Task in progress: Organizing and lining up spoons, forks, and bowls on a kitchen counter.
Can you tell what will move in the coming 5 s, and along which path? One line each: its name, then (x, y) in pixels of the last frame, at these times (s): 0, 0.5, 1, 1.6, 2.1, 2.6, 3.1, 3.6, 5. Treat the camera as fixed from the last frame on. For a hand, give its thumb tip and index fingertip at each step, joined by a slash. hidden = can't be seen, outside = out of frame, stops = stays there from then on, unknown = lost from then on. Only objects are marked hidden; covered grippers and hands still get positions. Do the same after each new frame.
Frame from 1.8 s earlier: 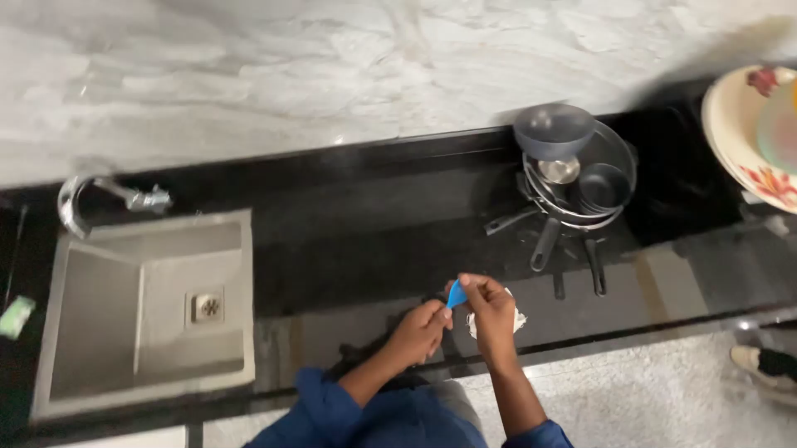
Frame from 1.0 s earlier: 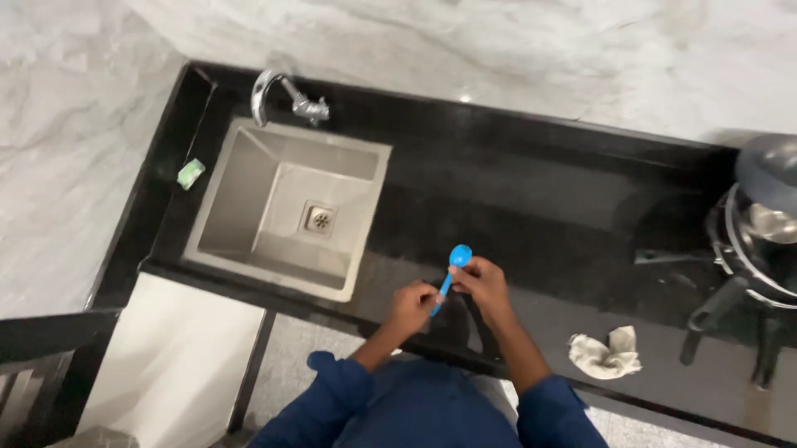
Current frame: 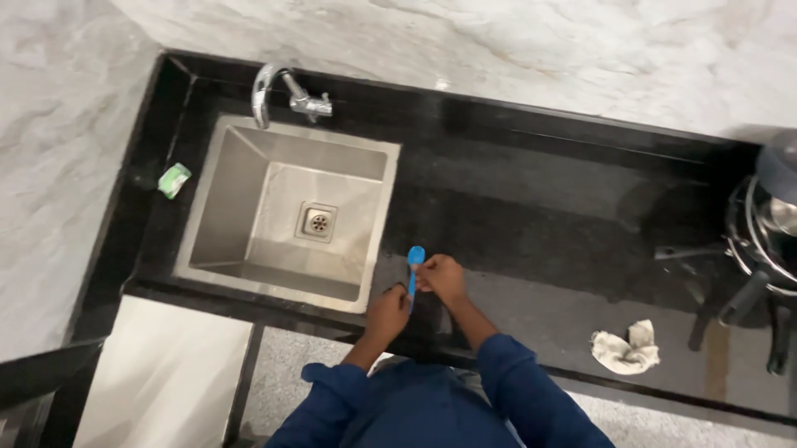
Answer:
steel spoon: hidden hidden hidden outside outside (647, 433) (470, 350) (427, 304) (428, 280)
left hand: (409, 297)/(403, 295) (413, 298)/(399, 298) (419, 301)/(409, 297) (499, 345)/(499, 337) (521, 376)/(524, 367) (556, 382)/(558, 364) (472, 341)/(468, 338) (442, 310)/(437, 308) (429, 317)/(427, 295)
right hand: (415, 265)/(422, 272) (438, 284)/(441, 289) (578, 325)/(577, 319) (783, 302)/(792, 287) outside (591, 388)/(596, 378) (489, 309)/(494, 297) (448, 279)/(451, 272) (440, 267)/(445, 263)

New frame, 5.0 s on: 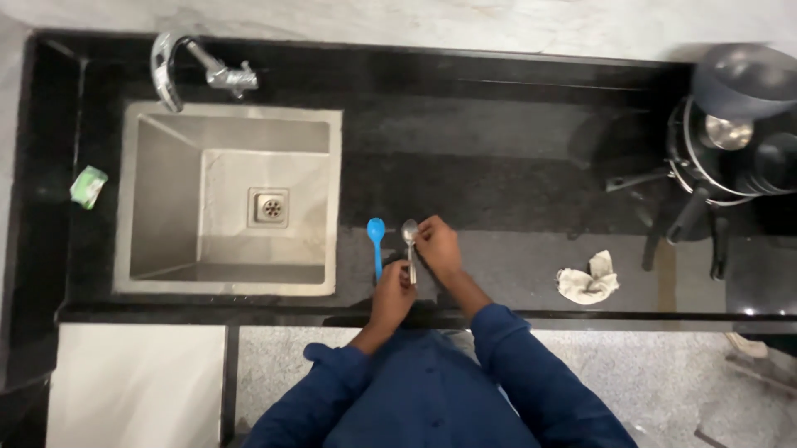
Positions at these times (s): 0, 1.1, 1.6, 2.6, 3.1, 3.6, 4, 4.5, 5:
crumpled white cloth: (588, 281) (579, 289) (659, 290) (668, 299) stops
small black bowl: (777, 162) (777, 162) (777, 162) outside outside outside (681, 282) (539, 283) (425, 228)
left hand: (414, 285)/(408, 264) (449, 297)/(441, 297) (468, 301)/(465, 296) (507, 320)/(501, 300) (520, 320)/(517, 301) (572, 330)/(573, 306) (626, 309)/(609, 266) (511, 300)/(501, 268) (405, 244)/(395, 221)
right hand: (416, 233)/(422, 229) (596, 300)/(596, 287) (677, 293)/(689, 289) (774, 207)/(788, 192) (777, 206)/(792, 201) (794, 241)/outside (682, 319)/(677, 314) (555, 312)/(568, 265) (441, 258)/(451, 207)

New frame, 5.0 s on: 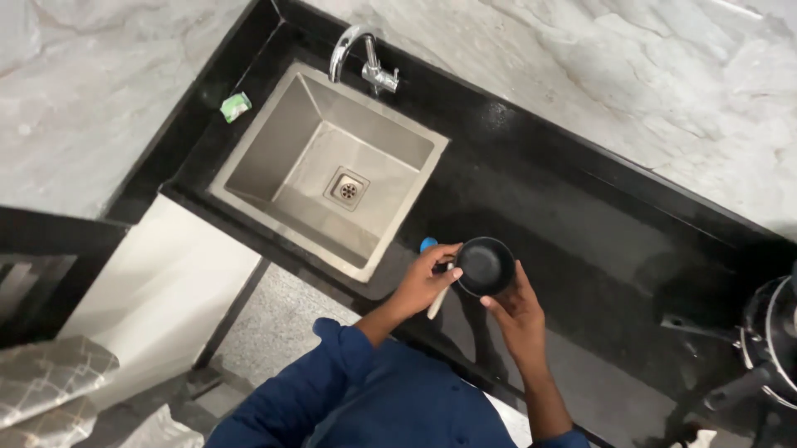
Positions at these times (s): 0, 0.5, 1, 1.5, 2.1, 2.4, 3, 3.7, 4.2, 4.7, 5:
small black bowl: (484, 266) (477, 189) (477, 169) (473, 165) (466, 165) stops
small black bowl: outside outside outside outside outside outside outside outside outside outside (603, 397)
left hand: (459, 272)/(460, 247) (455, 190)/(457, 166) (458, 167)/(463, 145) (455, 165)/(458, 144) (459, 176)/(459, 162) (458, 236)/(463, 238) (516, 300)/(523, 297) (555, 368)/(557, 360) (582, 425)/(589, 414) outside/(666, 412) (580, 405)/(587, 363)
right hand: (485, 301)/(516, 261) (474, 213)/(506, 185) (474, 189)/(507, 162) (470, 185)/(502, 160) (491, 208)/(511, 190) (545, 264)/(550, 260) (782, 396)/outside outside outside outside outside/(637, 417)

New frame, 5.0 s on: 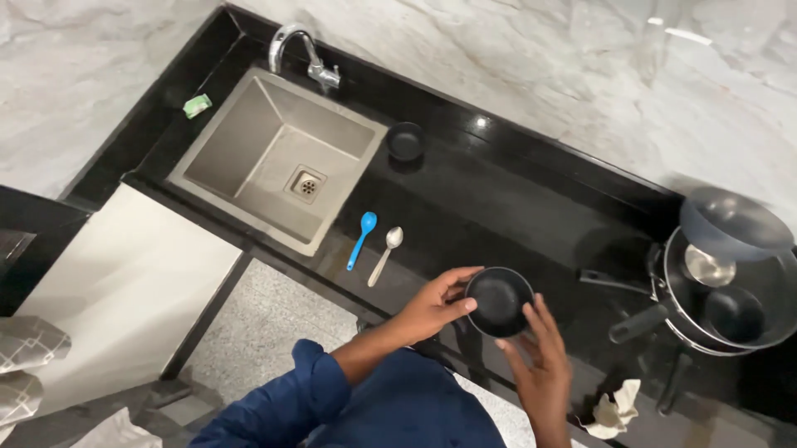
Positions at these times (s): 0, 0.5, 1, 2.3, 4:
small black bowl: (499, 301) (430, 232) (424, 189) (447, 150) (439, 154)
left hand: (473, 302)/(482, 270) (415, 242)/(417, 213) (406, 202)/(407, 180) (434, 172)/(433, 149) (416, 187)/(421, 182)
right hand: (502, 340)/(521, 307) (441, 262)/(458, 233) (437, 205)/(448, 193) (455, 167)/(460, 162) (450, 199)/(459, 195)

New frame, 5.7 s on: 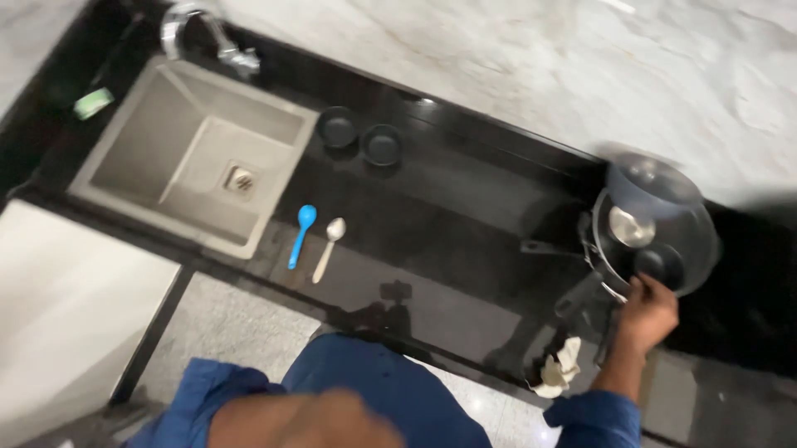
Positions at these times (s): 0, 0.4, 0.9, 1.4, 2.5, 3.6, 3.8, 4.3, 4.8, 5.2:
small black bowl: (659, 268) (697, 277) (509, 253) (411, 253) (433, 194) (434, 181) (433, 181) (434, 182) (439, 175) (439, 175)
left hand: outside (426, 356)/(433, 352) (432, 274)/(438, 243) (390, 256)/(397, 233) (411, 204)/(413, 181) (421, 201)/(414, 172) (421, 200)/(413, 170) (421, 205)/(413, 170) (406, 225)/(417, 219) (375, 260)/(385, 256)
right hand: (635, 281)/(643, 277) (677, 303)/(685, 299) (513, 284)/(523, 279) (419, 286)/(421, 277) (439, 212)/(457, 195) (445, 194)/(455, 184) (446, 194)/(456, 184) (445, 195)/(457, 185) (465, 240)/(474, 231) (583, 289)/(598, 281)

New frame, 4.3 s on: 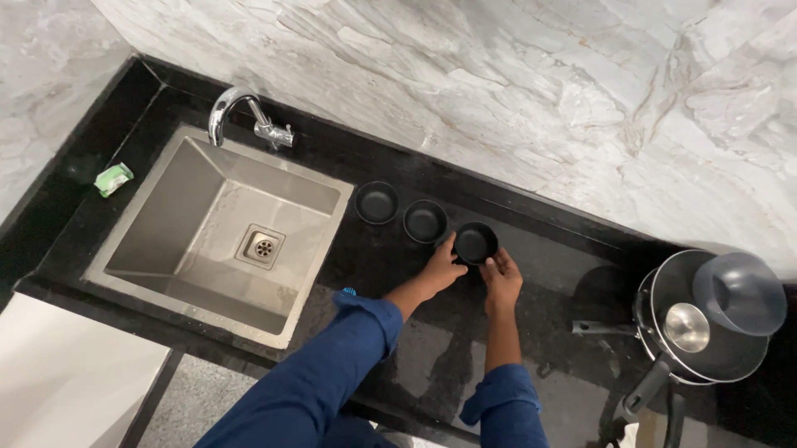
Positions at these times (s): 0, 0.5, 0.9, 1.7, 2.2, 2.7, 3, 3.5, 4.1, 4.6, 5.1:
small steel bowl: (686, 327) (686, 327) (686, 327) (724, 336) (489, 414) (388, 349) (355, 307) (352, 264) (355, 248) stops
left hand: (466, 270)/(453, 233) (465, 303)/(473, 295) (441, 347)/(448, 340) (440, 407)/(443, 393) (443, 406)/(442, 372) (369, 360)/(373, 333) (340, 318)/(343, 294) (338, 273)/(342, 256) (340, 255)/(348, 241) (349, 253)/(352, 240) (332, 291)/(322, 264)
right hand: (490, 259)/(500, 247) (524, 315)/(530, 303) (656, 368)/(671, 359) (723, 361)/(721, 355) (513, 423)/(512, 411) (418, 359)/(420, 333) (383, 322)/(385, 302) (372, 274)/(377, 258) (375, 258)/(377, 244) (375, 256)/(377, 244) (377, 267)/(380, 260)

